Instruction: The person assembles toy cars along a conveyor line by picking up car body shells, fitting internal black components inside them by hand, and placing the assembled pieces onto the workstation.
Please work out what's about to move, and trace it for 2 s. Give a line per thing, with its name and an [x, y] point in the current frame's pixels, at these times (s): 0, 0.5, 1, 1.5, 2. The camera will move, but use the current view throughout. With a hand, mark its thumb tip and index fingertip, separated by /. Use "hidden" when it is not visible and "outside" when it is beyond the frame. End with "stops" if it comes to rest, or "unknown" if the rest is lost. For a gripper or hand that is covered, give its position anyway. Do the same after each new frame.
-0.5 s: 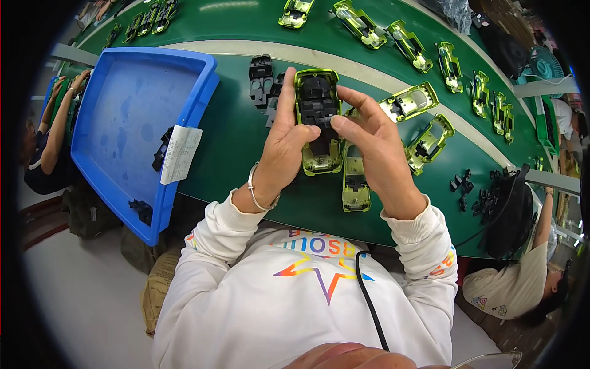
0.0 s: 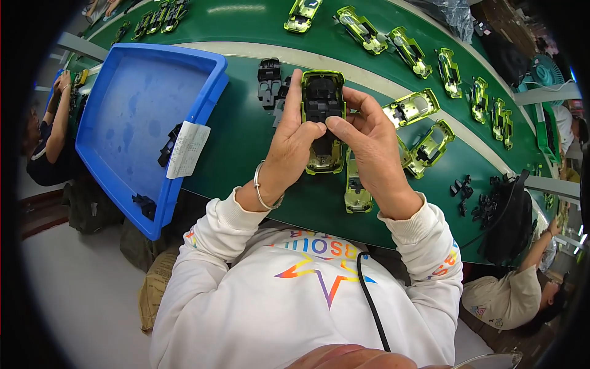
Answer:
green toy car shell with black interior: [323, 120] [292, 16] [232, 5] [232, 8] hidden
empty green toy car shell: [303, 13] [303, 13] [303, 13] [301, 11] [242, 116]
left hand: [317, 128]/[302, 74] [301, 11]/outside [233, 5]/[227, 7] [314, 19]/[288, 1] [243, 89]/[253, 79]
right hand: [331, 119]/[336, 91] [360, 81]/[360, 49] [445, 159]/[439, 147] [434, 187]/[428, 174] [334, 150]/[333, 132]

